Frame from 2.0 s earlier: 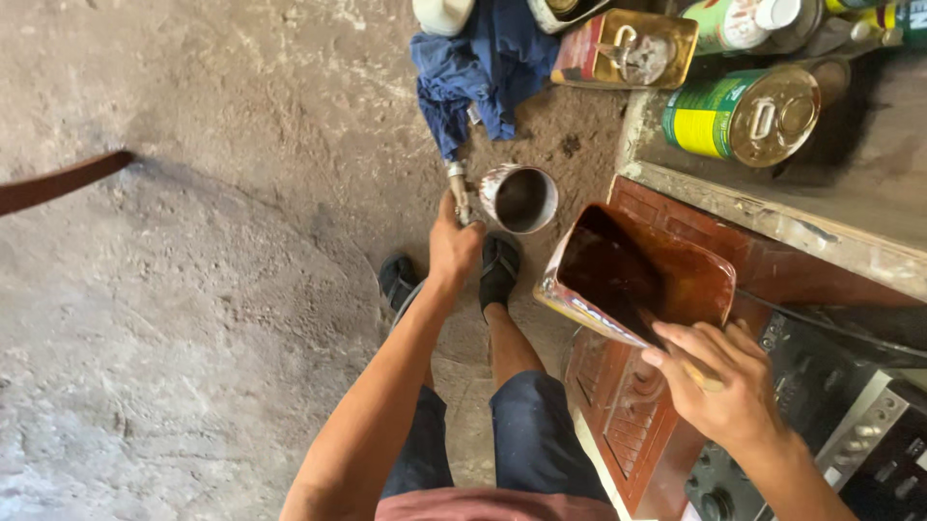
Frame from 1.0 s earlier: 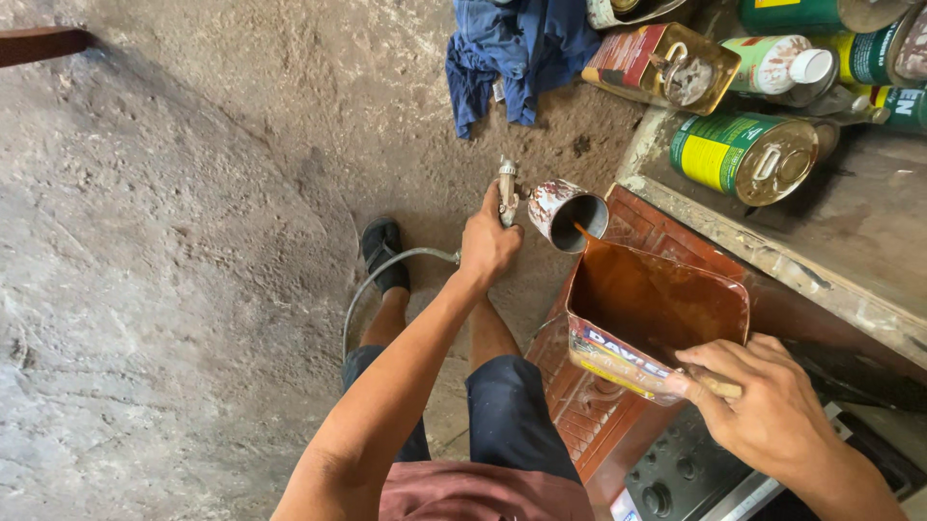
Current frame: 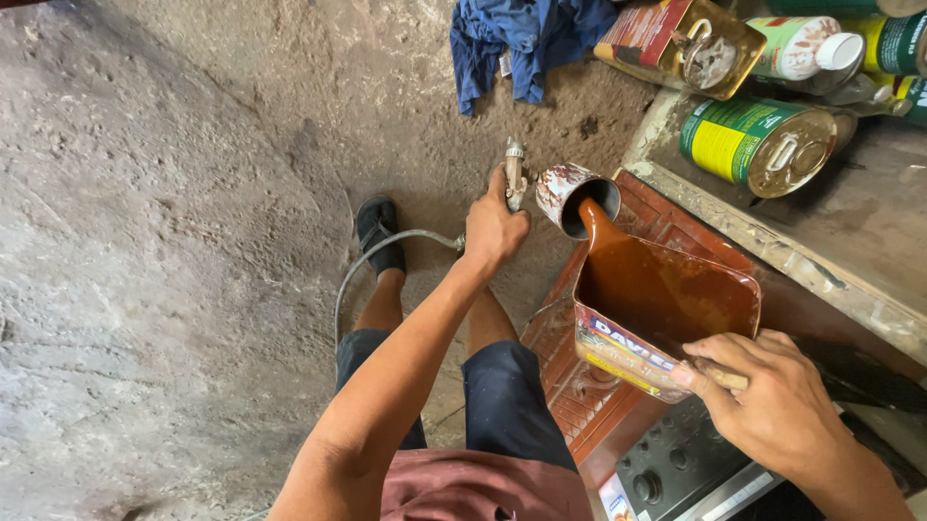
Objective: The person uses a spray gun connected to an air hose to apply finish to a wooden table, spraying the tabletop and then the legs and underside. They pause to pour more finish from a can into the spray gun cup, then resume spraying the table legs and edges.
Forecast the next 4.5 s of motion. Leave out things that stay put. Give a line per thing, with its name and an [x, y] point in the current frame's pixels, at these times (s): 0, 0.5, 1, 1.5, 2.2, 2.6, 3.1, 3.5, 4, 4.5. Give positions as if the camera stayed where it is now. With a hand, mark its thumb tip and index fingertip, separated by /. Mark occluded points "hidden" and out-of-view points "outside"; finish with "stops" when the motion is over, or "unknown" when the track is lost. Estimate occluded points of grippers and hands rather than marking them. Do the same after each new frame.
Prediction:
metal spray gun with cup: [533, 182] [532, 182] [523, 176] [479, 160] [488, 158] [475, 155] [412, 192] [277, 399] outside outside
open rectangular Davies can with stirring stick: [665, 311] [658, 306] [652, 273] [653, 148] [635, 131] stops
round metal spray cup lid: [710, 61] [710, 61] [710, 61] hidden hidden [703, 61] [684, 169] outside outside outside
long grey air hose: [371, 253] [372, 249] [380, 246] [396, 247] [414, 246] [406, 258] [347, 379] outside outside outside
left hand: [517, 213]/[506, 161] [516, 213]/[506, 162] [510, 205]/[499, 161] [481, 191]/[471, 150] [494, 190]/[482, 147] [485, 190]/[472, 149] [431, 233]/[413, 186] [330, 423]/[294, 380] outside outside
right hand: [677, 371]/[695, 354] [672, 365]/[685, 346] [654, 337]/[665, 321] [639, 172]/[647, 172] [636, 206]/[678, 182] [665, 83]/[719, 34] [660, 157]/[669, 102] outside outside outside

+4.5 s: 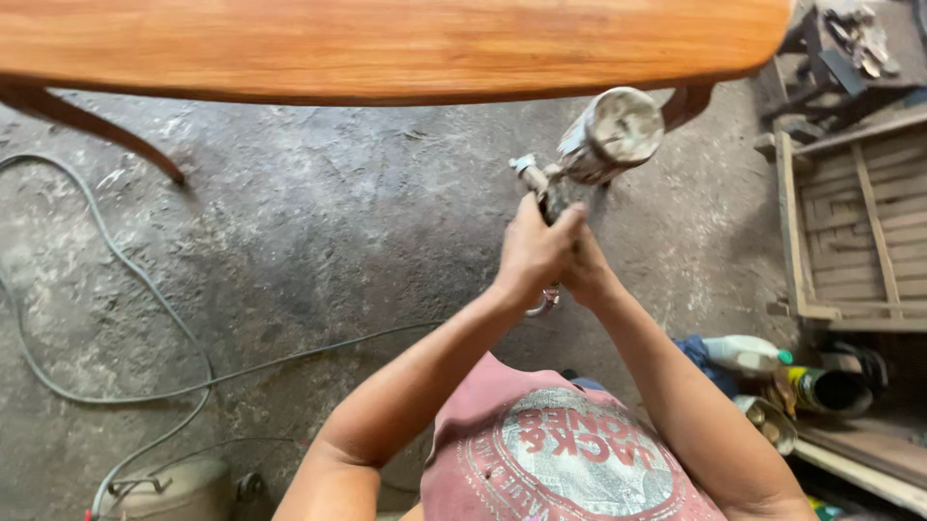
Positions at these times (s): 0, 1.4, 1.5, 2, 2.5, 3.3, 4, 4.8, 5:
metal spray gun with cup: [553, 181] [893, 239] [884, 265] [789, 316] [680, 265] [504, 223] [287, 204] [136, 175] [142, 167]
round metal spray cup lid: [627, 124] hidden hidden [886, 279] [734, 233] [534, 168] [268, 156] [106, 144] [116, 140]
long grey air hose: [311, 352] [446, 424] [454, 413] [473, 362] [389, 342] [335, 289] [191, 368] [114, 321] [111, 319]
left hand: [579, 216]/[538, 199] [514, 371]/[498, 375] [532, 361]/[517, 365] [565, 352]/[546, 350] [448, 353]/[437, 355] [362, 331]/[352, 331] [274, 324]/[267, 328] [187, 281]/[180, 285] [181, 281]/[174, 283]
right hand: [526, 238]/[530, 200] outside/[872, 252] [906, 302]/[849, 287] [795, 347]/[770, 356] [680, 302]/[664, 304] [497, 263]/[511, 257] [293, 227]/[306, 217] [142, 198]/[165, 186] [149, 190]/[170, 180]

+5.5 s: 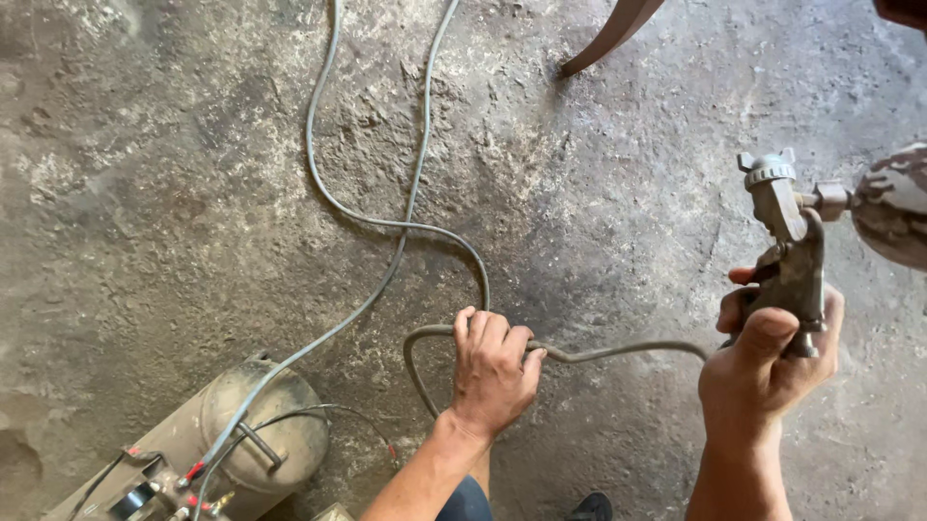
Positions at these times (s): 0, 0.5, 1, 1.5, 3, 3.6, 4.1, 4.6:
metal spray gun with cup: [797, 232] outside [710, 290] [595, 231] [794, 311] outside outside outside
round metal spray cup lid: [857, 263] [858, 276] [860, 292] [660, 180] outside hidden hidden outside
long grey air hose: [427, 331] [411, 419] [383, 378] [337, 297] [401, 299] [504, 427] [553, 482] outside
left hand: [543, 354]/[531, 345] [536, 445]/[523, 433] [509, 444]/[497, 433] [462, 371]/[450, 357] [485, 399]/[476, 383] [535, 514]/[533, 496] outside [488, 478]/[485, 460]
right hand: [792, 327]/[775, 292] outside/[873, 410] [668, 355]/[695, 321] [553, 237]/[634, 216] [764, 401]/[729, 353] outside outside outside

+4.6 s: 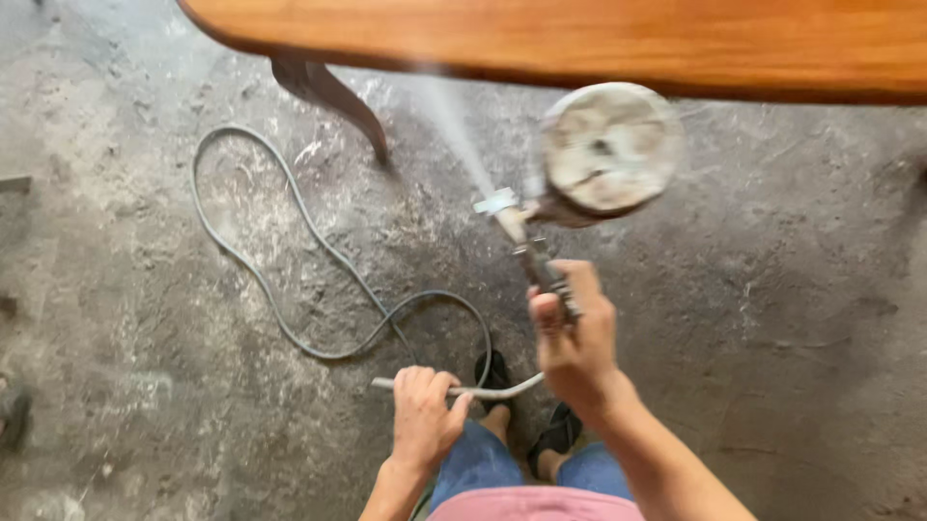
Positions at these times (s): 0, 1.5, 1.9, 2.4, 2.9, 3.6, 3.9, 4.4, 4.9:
metal spray gun with cup: [533, 234] outside outside outside outside outside outside outside outside
round metal spray cup lid: [610, 148] outside outside outside outside outside outside outside outside
long grey air hose: [471, 391] [908, 293] outside [882, 280] outside outside outside outside outside
left hand: [471, 396]/[458, 388] [875, 338]/[852, 325] [926, 320]/[912, 311] outside outside outside outside outside outside
right hand: [544, 296]/[543, 283] outside outside outside outside outside outside outside outside

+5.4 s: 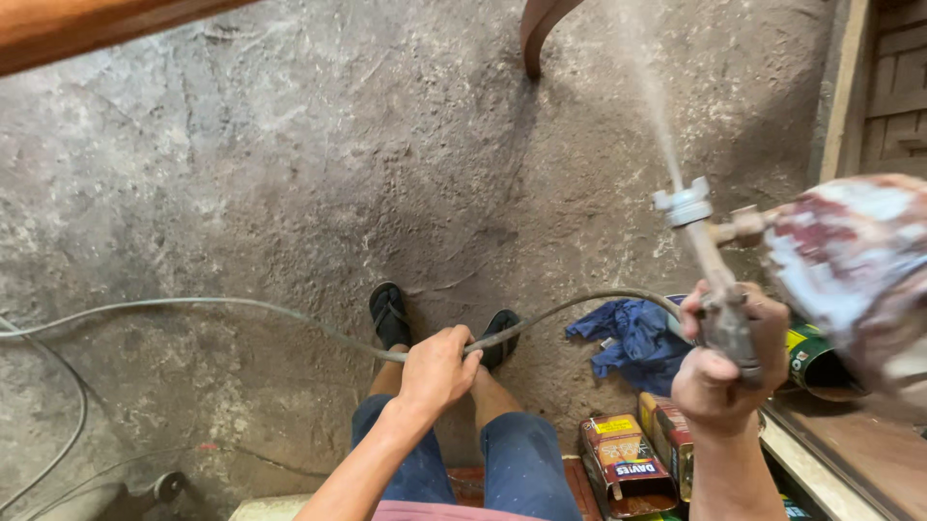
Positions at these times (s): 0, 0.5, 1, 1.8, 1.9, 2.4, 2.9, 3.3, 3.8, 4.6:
metal spray gun with cup: [720, 260] [729, 188] outside [721, 42] [703, 47] [737, 30] outside outside outside outside
round metal spray cup lid: [791, 188] [871, 137] outside outside outside outside outside outside outside outside
long grey air hose: [365, 349] [383, 315] [467, 205] [559, 213] [556, 216] [687, 183] [681, 120] [739, 100] [743, 154] [827, 179]
left hand: [478, 352]/[468, 344] [490, 302]/[478, 296] [556, 253]/[542, 244] [653, 212]/[639, 203] [651, 212]/[639, 204] [658, 213]/[642, 209] [696, 173]/[678, 167] [714, 162]/[696, 159] [730, 180]/[712, 176] [804, 186]/[785, 186]
right hand: [720, 356]/[720, 289] [753, 230]/[688, 228] outside/[923, 166] [750, 45]/[714, 89] [724, 46]/[699, 88] [763, 36]/[739, 78] outside outside outside outside

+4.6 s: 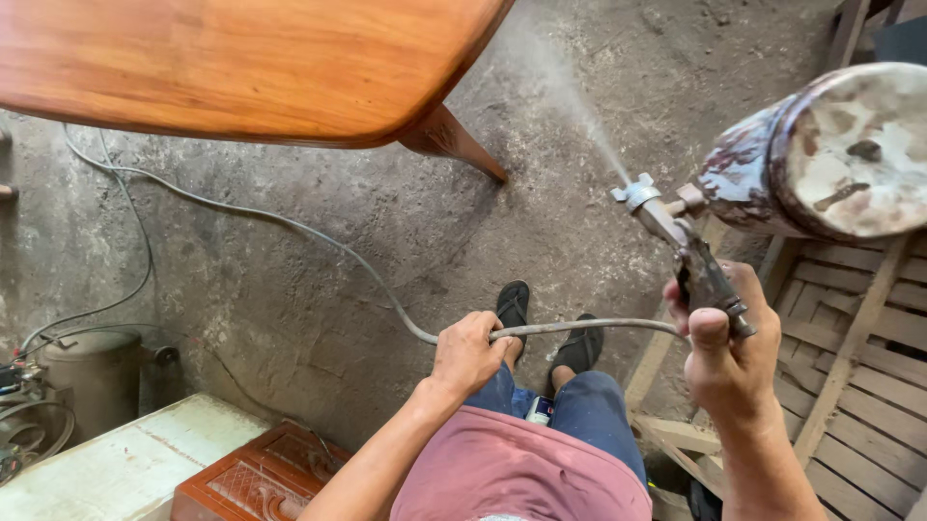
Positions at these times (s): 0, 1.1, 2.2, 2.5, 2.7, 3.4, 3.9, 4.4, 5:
metal spray gun with cup: [688, 232] [580, 249] [781, 53] outside [747, 62] outside [683, 149] [685, 109] [616, 134]
round metal spray cup lid: [862, 151] [654, 155] outside outside outside outside [657, 72] [709, 8] [624, 75]
long grey air hose: [413, 329] [350, 190] [624, 431] [659, 257] [641, 233] [691, 195] [647, 225] [652, 245] [615, 262]
left hand: [508, 338]/[498, 333] [450, 252]/[443, 242] [594, 474]/[582, 503] [616, 311]/[591, 305] [608, 272]/[586, 261] [635, 249]/[615, 247] [617, 255]/[595, 254] [621, 277]/[603, 277] [608, 262]/[593, 262]
right hand: [710, 327]/[685, 287] [618, 330]/[610, 286] [874, 76]/[785, 121] outside/[835, 60] [806, 83]/[753, 118] outside/[791, 38] [748, 164]/[704, 170] [752, 122]/[710, 163] [632, 136]/[632, 166]

